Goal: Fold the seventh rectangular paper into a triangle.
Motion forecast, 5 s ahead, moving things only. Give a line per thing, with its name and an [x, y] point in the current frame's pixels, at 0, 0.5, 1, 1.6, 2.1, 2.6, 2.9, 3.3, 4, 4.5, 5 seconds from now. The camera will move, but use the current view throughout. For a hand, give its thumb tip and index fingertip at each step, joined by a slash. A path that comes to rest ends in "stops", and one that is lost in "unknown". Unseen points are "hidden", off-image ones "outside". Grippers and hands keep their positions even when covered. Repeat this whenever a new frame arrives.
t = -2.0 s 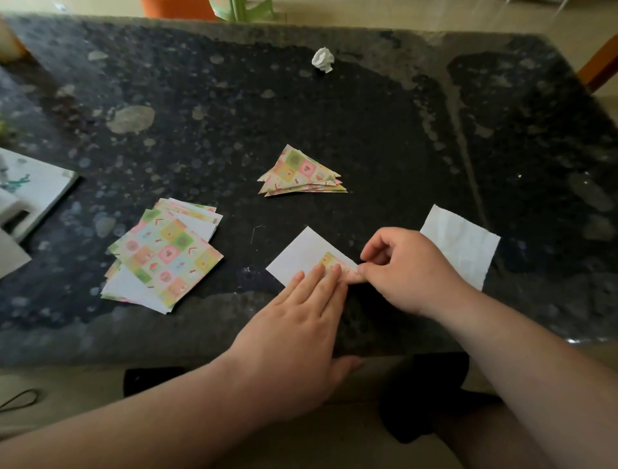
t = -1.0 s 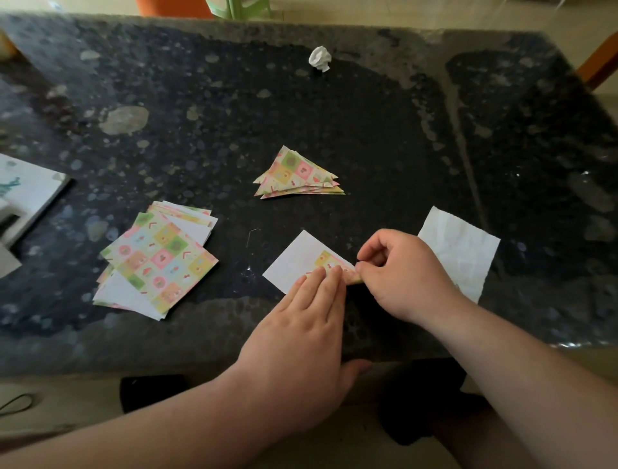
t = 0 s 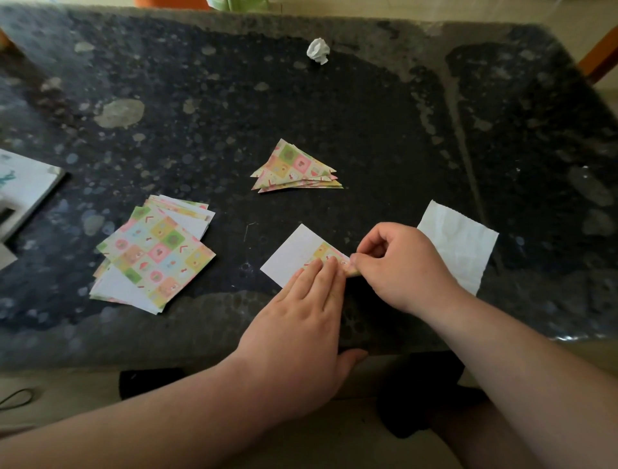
left hand: [376, 337]/[349, 249] [362, 353]/[337, 283] [362, 348]/[332, 280] [363, 345]/[345, 281] [368, 344]/[341, 281] [368, 342]/[341, 278] [369, 344]/[341, 280] [370, 346]/[342, 281] [377, 343]/[355, 269] [387, 343]/[367, 260] [381, 344]/[361, 264]
right hand: [351, 251]/[357, 251] [381, 280]/[368, 265] [373, 329]/[347, 256] [382, 345]/[365, 269] [384, 342]/[375, 262] [397, 296]/[380, 269] [393, 287]/[368, 269] [382, 268]/[372, 279] [366, 261]/[374, 281] [365, 260]/[373, 282] [364, 265]/[374, 285]

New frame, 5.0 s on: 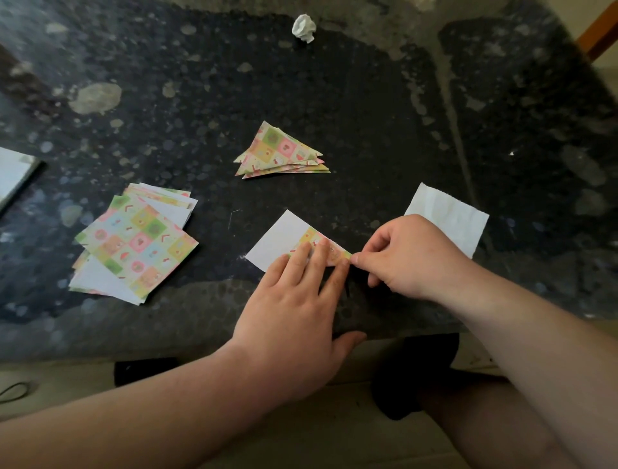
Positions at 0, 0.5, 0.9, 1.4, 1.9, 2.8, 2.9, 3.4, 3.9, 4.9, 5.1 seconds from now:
left hand: [368, 329]/[347, 250] [358, 330]/[329, 267] [361, 331]/[333, 265] [364, 332]/[335, 262] [360, 333]/[339, 266] [362, 330]/[340, 263] [361, 329]/[341, 262] [366, 330]/[348, 255] [360, 333]/[337, 267] [371, 334]/[352, 248] [370, 333]/[351, 248]
right hand: [351, 250]/[361, 270] [350, 251]/[360, 269] [356, 254]/[358, 267] [356, 252]/[359, 266] [352, 254]/[357, 266] [354, 259]/[362, 266] [355, 260]/[363, 267] [385, 267]/[368, 264] [382, 259]/[363, 261] [354, 252]/[362, 261] [350, 248]/[362, 258]

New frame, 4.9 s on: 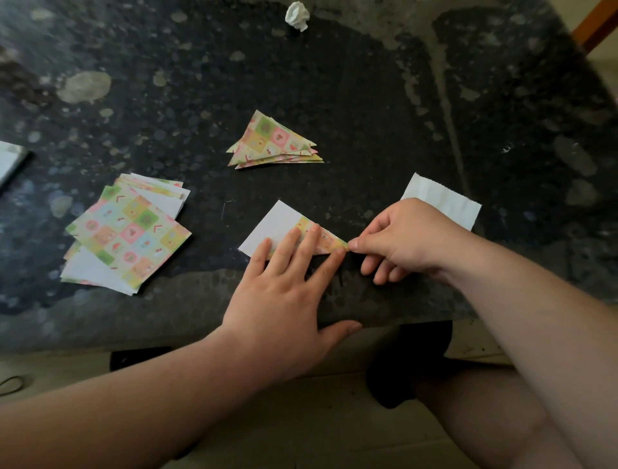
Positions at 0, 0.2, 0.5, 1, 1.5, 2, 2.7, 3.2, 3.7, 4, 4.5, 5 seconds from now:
left hand: [363, 321]/[345, 237] [363, 320]/[344, 238] [364, 320]/[345, 238] [365, 319]/[345, 235] [364, 321]/[345, 236] [364, 320]/[326, 231] [366, 317]/[324, 224] [366, 314]/[323, 222] stops
right hand: [347, 241]/[355, 251] [344, 237]/[355, 248] [342, 238]/[355, 248] [342, 237]/[356, 247] [345, 240]/[358, 249] [342, 239]/[357, 248] [339, 239]/[355, 247] [340, 245]/[355, 250] [337, 249]/[357, 249] [338, 247]/[357, 248] [345, 247]/[351, 244] [329, 235]/[341, 246]

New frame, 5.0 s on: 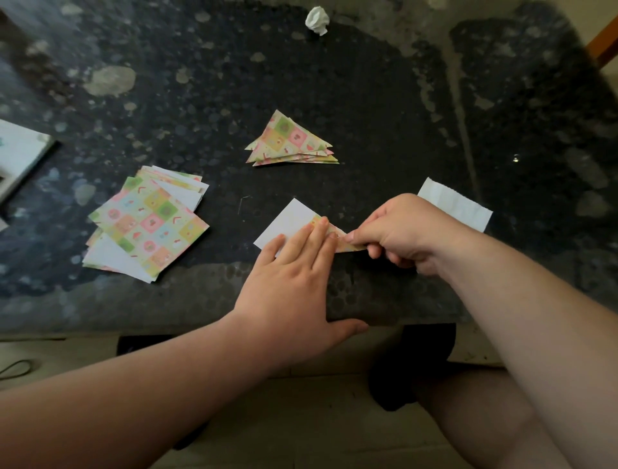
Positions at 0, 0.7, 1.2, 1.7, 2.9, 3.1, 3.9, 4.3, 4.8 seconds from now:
left hand: [375, 317]/[340, 216] [364, 312]/[333, 215] [366, 311]/[336, 217] [360, 314]/[330, 223] [335, 327]/[303, 238] [330, 329]/[295, 240] [303, 341]/[285, 259] [313, 337]/[290, 250] [299, 338]/[286, 257]
right hand: [343, 234]/[353, 245] [331, 226]/[341, 235] [330, 226]/[342, 236] [320, 223]/[354, 240] [326, 224]/[355, 236] [327, 225]/[356, 237] [352, 247]/[396, 241] [348, 254]/[395, 247] [378, 245]/[403, 252]

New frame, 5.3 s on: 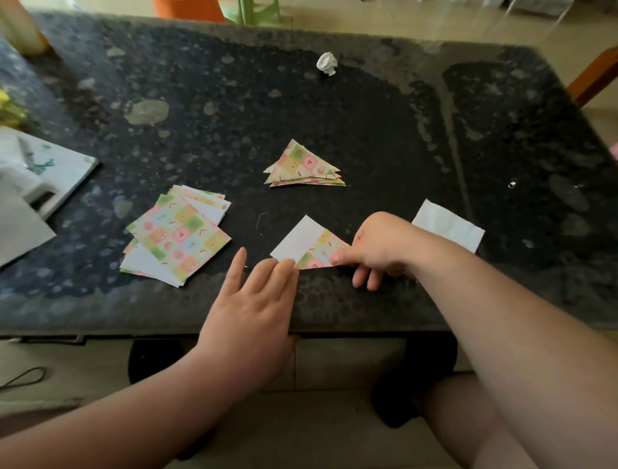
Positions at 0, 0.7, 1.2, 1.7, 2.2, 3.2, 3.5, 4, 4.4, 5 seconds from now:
pastel patterned paper with white back: [313, 247] [309, 242] [331, 224] [317, 195] [294, 183] [311, 208] [336, 203] [308, 243] [299, 275] [301, 279]
left hand: [291, 344]/[282, 274] [305, 258]/[271, 220] [309, 235]/[310, 244] [297, 211]/[302, 215] [279, 199]/[284, 202] [280, 237]/[287, 244] [252, 218]/[260, 224] [294, 244]/[291, 258] [293, 263]/[281, 264] [290, 290]/[291, 256]
right hand: [329, 256]/[350, 267] [300, 268]/[340, 226] [322, 249]/[313, 242] [313, 228]/[308, 229] [333, 227]/[334, 233] [341, 244]/[345, 251] [360, 237]/[360, 240] [320, 241]/[326, 233] [313, 238]/[316, 219] [311, 238]/[312, 243]

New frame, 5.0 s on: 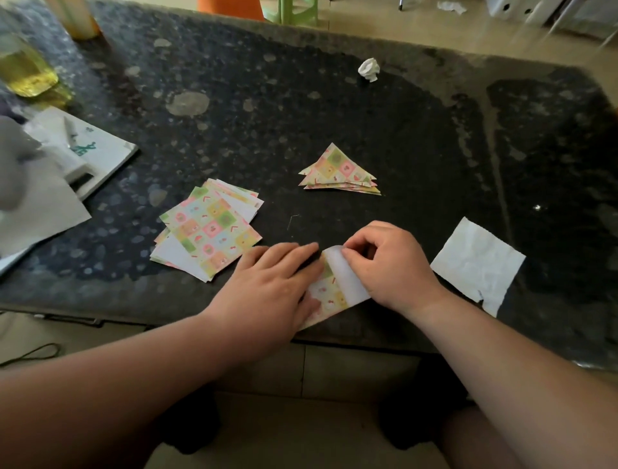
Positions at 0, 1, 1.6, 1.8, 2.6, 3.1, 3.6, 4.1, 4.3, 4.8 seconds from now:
left hand: [320, 298]/[321, 263] [319, 286]/[329, 242] [319, 288]/[329, 241] [321, 288]/[330, 241] [322, 286]/[329, 243] [323, 287]/[329, 241] [321, 286]/[330, 239] [330, 288]/[335, 241] [329, 289]/[333, 242] [340, 331]/[318, 277]
right hand: [343, 246]/[344, 251] [343, 265]/[336, 260] [341, 266]/[332, 261] [342, 266]/[335, 262] [343, 267]/[336, 263] [343, 267]/[336, 262] [344, 276]/[337, 270] [343, 278]/[337, 273] [344, 277]/[337, 272] [346, 273]/[335, 276]

